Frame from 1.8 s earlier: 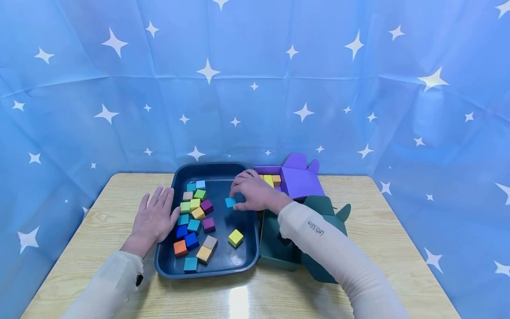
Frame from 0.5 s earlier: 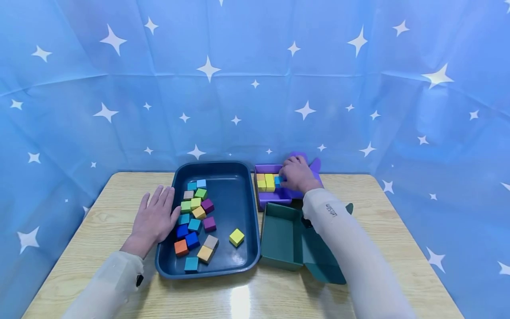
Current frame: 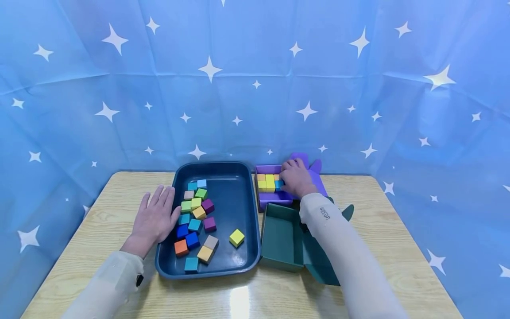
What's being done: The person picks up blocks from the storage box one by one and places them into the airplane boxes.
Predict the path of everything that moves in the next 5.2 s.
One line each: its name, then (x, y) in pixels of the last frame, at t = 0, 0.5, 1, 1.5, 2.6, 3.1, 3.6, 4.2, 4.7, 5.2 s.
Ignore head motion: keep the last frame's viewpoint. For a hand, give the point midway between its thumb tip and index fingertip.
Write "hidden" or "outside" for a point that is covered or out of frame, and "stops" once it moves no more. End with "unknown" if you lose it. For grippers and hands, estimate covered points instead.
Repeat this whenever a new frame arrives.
yellow block: (237, 237) (237, 237) (237, 237) (237, 237) (235, 237) (236, 212) (261, 181) (267, 187) (264, 189) (263, 190)
right hand: (287, 184) (286, 183) (258, 182) (238, 229) (238, 239) (240, 213) (266, 183) (270, 189) (268, 191) (268, 192)

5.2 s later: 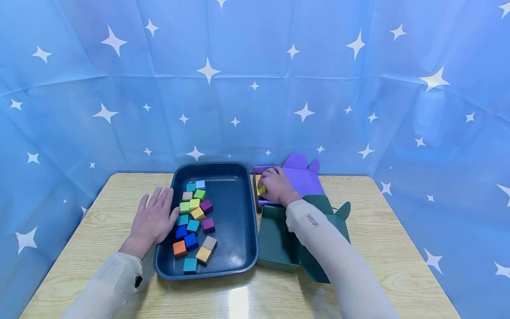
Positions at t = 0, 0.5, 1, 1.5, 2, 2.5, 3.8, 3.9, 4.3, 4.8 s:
purple block: (208, 225) (208, 225) (208, 225) (208, 225) (208, 225) (206, 225) (226, 203) (231, 197) (253, 176) (269, 181)
right hand: (266, 192) (265, 189) (247, 187) (220, 216) (216, 224) (214, 224) (234, 202) (239, 197) (260, 176) (276, 180)

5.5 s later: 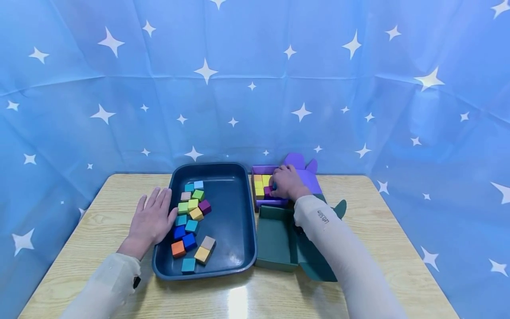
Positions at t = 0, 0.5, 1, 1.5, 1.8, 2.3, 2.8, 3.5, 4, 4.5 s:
beige block: (208, 243) (208, 243) (208, 243) (208, 243) (208, 243) (208, 243) (207, 243) (211, 237) (223, 215) (259, 182)
right hand: (276, 191) (277, 192) (270, 185) (233, 203) (219, 227) (212, 243) (210, 246) (214, 239) (228, 215) (263, 183)

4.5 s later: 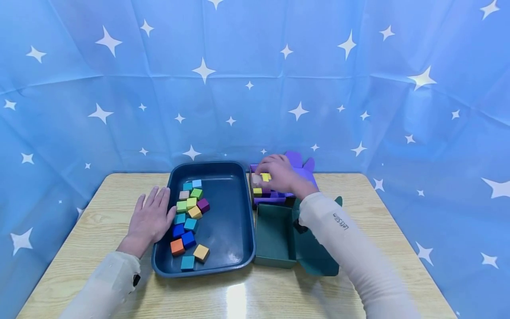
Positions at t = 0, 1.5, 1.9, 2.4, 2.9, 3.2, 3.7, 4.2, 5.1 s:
beige block: (257, 180) hidden hidden hidden (275, 190) stops
purple block: (203, 206) (203, 206) (203, 206) (203, 206) (203, 206) (201, 205) (202, 203) (207, 192) (261, 176)
right hand: (261, 181) (282, 189) (279, 187) (244, 187) (215, 199) (209, 201) (207, 204) (213, 194) (267, 177)

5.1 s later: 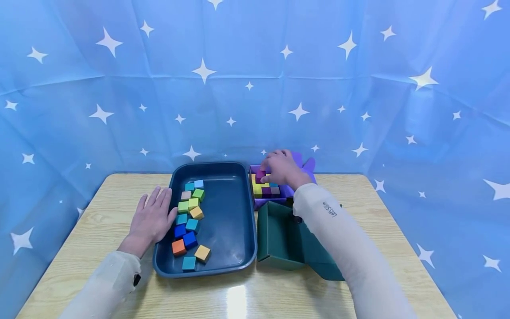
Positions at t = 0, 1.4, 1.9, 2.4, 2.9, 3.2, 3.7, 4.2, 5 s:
purple block: (261, 176) (257, 196) stops
yellow-orange block: (197, 213) (197, 213) (197, 213) (197, 213) (197, 213) (195, 212) (196, 212) (197, 207) (254, 180)
right hand: (266, 177) (266, 196) (260, 190) (224, 196) (203, 210) (200, 214) (201, 214) (203, 207) (260, 180)

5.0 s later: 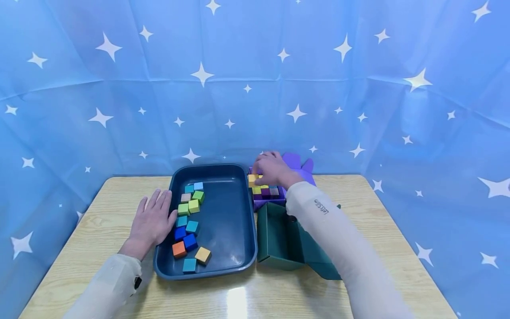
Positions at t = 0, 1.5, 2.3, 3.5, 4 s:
yellow-orange block: (253, 181) (265, 197) hidden (266, 198) (266, 198)
right hand: (259, 181) (273, 197) (233, 202) (207, 258) (209, 255)

